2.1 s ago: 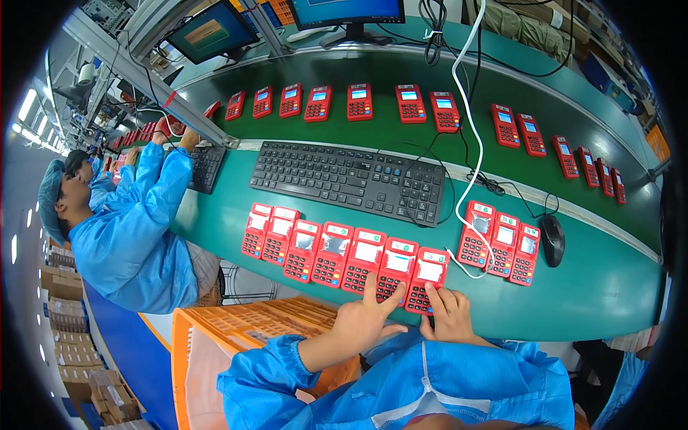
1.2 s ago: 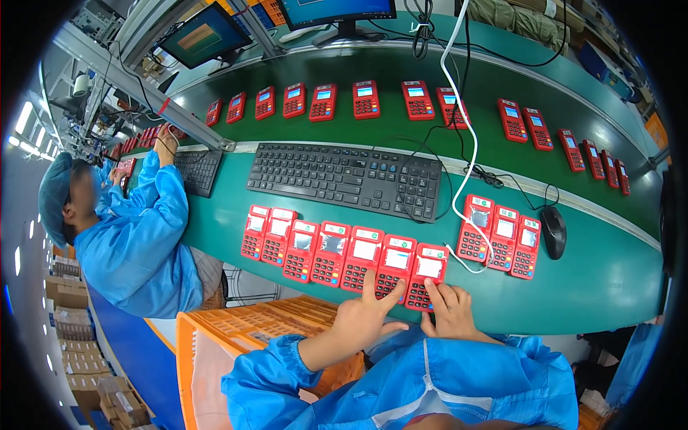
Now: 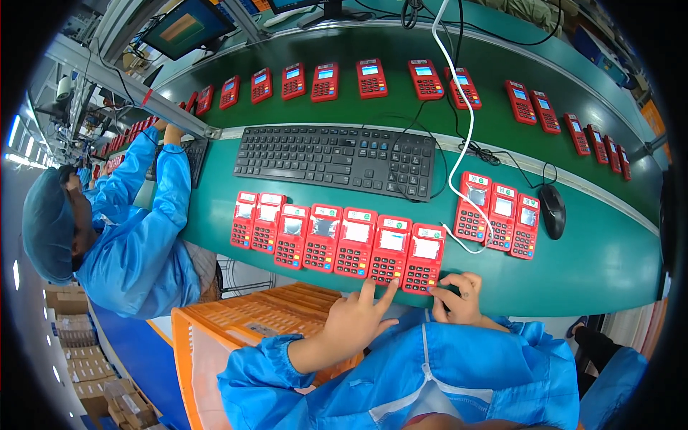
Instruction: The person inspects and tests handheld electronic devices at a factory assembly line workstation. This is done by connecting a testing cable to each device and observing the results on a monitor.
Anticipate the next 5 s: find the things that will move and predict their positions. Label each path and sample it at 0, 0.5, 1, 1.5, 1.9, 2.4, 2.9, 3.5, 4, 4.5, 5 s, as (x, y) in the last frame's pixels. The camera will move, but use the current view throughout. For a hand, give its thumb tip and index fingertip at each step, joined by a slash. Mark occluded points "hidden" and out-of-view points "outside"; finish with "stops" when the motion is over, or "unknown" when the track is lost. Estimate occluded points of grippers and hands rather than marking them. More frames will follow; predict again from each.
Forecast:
left hand: (391, 323)/(393, 284) (378, 326)/(357, 275) (374, 320)/(352, 274) (306, 273)/(298, 249) (304, 283)/(296, 253) (314, 282)/(299, 249) (318, 272)/(300, 248) (316, 266)/(300, 248) (319, 272)/(302, 249) stops
right hand: (438, 301)/(433, 292) (434, 303)/(431, 288) (433, 303)/(430, 288) (383, 288)/(370, 268) (351, 285)/(338, 254) (347, 281)/(339, 251) (338, 280)/(336, 254) (342, 281)/(334, 250) stops

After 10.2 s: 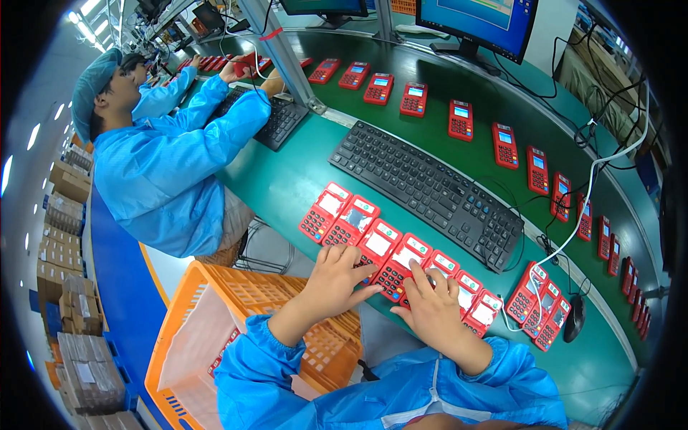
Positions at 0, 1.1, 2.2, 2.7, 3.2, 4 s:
left hand: (375, 291)/(373, 271) (375, 290)/(372, 268) (357, 307)/(361, 285) (315, 244)/(319, 223) (322, 244)/(325, 226) (332, 247)/(327, 227)
right hand: (397, 312)/(409, 284) (399, 314)/(409, 283) (400, 327)/(400, 297) (369, 282)/(363, 252) (363, 270)/(361, 242) (354, 267)/(359, 244)

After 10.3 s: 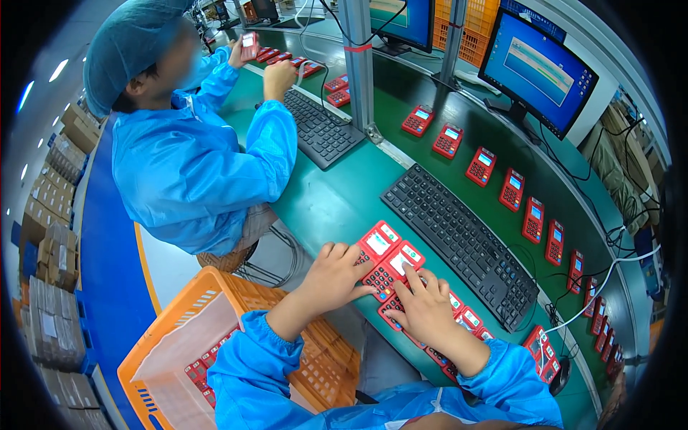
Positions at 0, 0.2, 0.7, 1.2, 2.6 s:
left hand: (372, 293)/(371, 265) (370, 291)/(370, 264) (370, 291)/(370, 264) (368, 290)/(368, 263) (356, 273)/(350, 245)
right hand: (390, 315)/(397, 285) (388, 316)/(396, 286) (388, 316)/(396, 284) (387, 315)/(395, 284) (389, 332)/(388, 301)

